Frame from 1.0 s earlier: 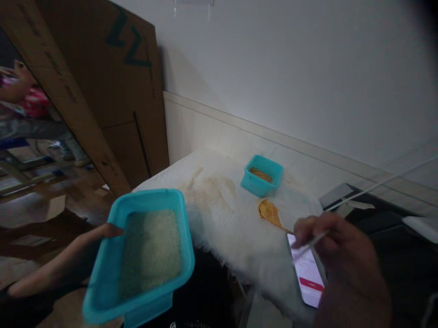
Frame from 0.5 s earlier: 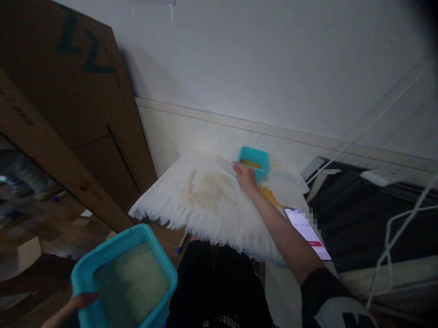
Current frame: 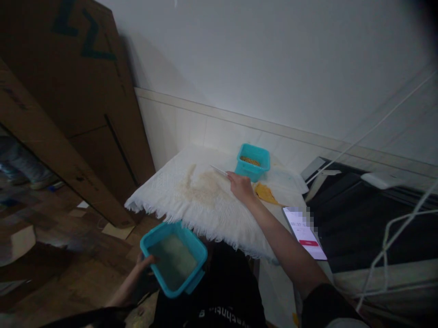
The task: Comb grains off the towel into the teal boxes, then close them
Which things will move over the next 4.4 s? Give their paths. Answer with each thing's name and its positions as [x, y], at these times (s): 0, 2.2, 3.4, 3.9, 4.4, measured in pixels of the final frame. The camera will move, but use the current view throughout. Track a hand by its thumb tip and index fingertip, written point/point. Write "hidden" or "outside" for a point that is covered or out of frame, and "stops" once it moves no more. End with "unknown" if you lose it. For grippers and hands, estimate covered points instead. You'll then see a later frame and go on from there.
teal box of white rice: [174, 258] hidden [196, 253] [191, 251] [187, 251]
white plastic comb scraper: [220, 173] [224, 204] [216, 238] [226, 207] [208, 233]
right hand: [230, 177]/[223, 174] [242, 218]/[230, 211] [242, 256]/[226, 244] [244, 217]/[234, 214] [230, 248]/[215, 240]

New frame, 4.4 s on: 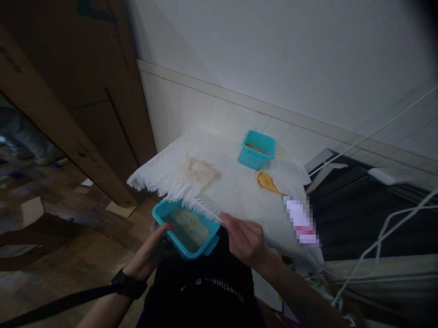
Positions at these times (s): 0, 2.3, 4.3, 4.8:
teal box of white rice: [186, 228] [164, 214] [172, 218] [168, 219]
white plastic comb scraper: [208, 210] [168, 195] [185, 178] [175, 208]
left hand: [176, 223]/[168, 218] [157, 208]/[151, 210] stops
right hand: [229, 225]/[215, 217] [190, 202]/[178, 197] [200, 187]/[191, 183] [197, 215]/[185, 209]

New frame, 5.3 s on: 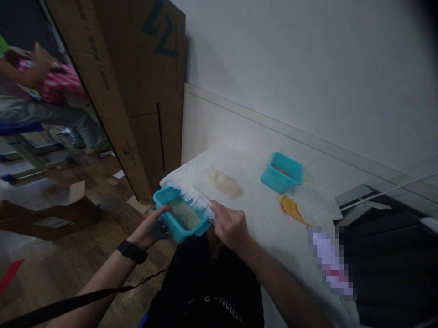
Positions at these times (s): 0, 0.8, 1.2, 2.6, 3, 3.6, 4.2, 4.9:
teal box of white rice: [182, 214] [184, 218] [197, 231] hidden [201, 228] [204, 232] [198, 227] [191, 223]
white plastic comb scraper: [202, 199] [203, 201] [258, 199] [224, 182] [220, 197] [234, 225] [223, 216] [212, 187]
left hand: [178, 208]/[169, 207] [178, 210]/[169, 210] [189, 221]/[182, 218] unknown
right hand: [215, 211]/[205, 202] [223, 215]/[209, 208] [273, 199]/[270, 199] [235, 188]/[228, 184] [234, 207]/[226, 201] [256, 241]/[243, 231] [241, 231]/[228, 223] [223, 197]/[216, 192]

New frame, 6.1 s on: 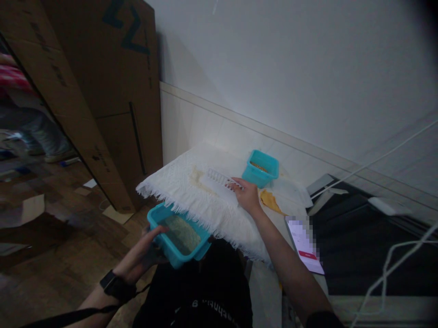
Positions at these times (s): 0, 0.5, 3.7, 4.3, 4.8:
teal box of white rice: [179, 235] [176, 232] [174, 231] [171, 229] [164, 223]
white plastic comb scraper: [221, 183] [203, 170] [204, 208] [192, 204] [193, 175]
left hand: [171, 226]/[163, 224] [169, 225]/[159, 222] [168, 223]/[160, 223] [163, 221]/[155, 219] [158, 216]/[148, 215]
right hand: [230, 183]/[226, 181] [211, 171]/[205, 167] [220, 218]/[206, 209] [208, 213]/[197, 205] [202, 179]/[200, 174]

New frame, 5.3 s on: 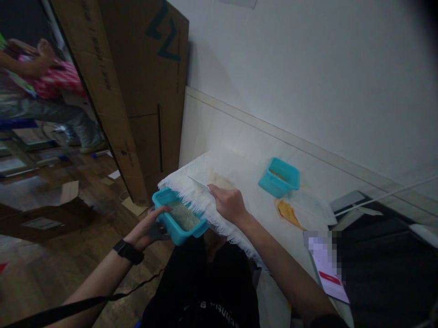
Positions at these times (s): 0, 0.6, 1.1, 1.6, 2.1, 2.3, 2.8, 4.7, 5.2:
teal box of white rice: [181, 216] [181, 217] [184, 225] [201, 241] [197, 235] [195, 234] [197, 234] [190, 226] [185, 222]
white plastic comb scraper: [199, 185] [196, 179] [218, 201] [249, 196] [222, 174] [220, 172] [213, 186] [211, 187] [200, 204]
left hand: [175, 209]/[167, 208] [175, 210]/[167, 209] [179, 217]/[169, 214] [192, 230]/[185, 225] [188, 226]/[182, 222] [187, 225]/[180, 221] [189, 225]/[182, 221] [187, 219]/[178, 216] [179, 214]/[172, 213]
right hand: [213, 193]/[205, 188] [211, 192]/[202, 181] [236, 212]/[226, 204] [264, 202]/[257, 197] [232, 175]/[227, 169] [231, 176]/[225, 169] [230, 192]/[223, 185] [226, 199]/[217, 189] [217, 218]/[204, 205]

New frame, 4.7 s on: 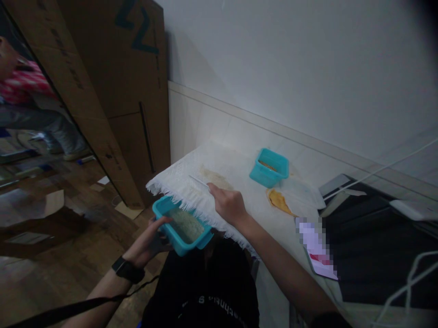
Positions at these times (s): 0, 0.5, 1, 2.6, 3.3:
teal box of white rice: [182, 225] [176, 221] [173, 221] [178, 227] [188, 234]
white plastic comb scraper: [200, 184] [189, 201] [183, 178] [203, 175] [223, 184]
left hand: [177, 218]/[169, 216] [169, 214]/[162, 214] [167, 214]/[159, 212] [167, 218]/[161, 218] [178, 225]/[172, 221]
right hand: [216, 194]/[206, 185] [207, 215]/[193, 202] [192, 173]/[191, 171] [212, 179]/[207, 177] [236, 193]/[228, 188]

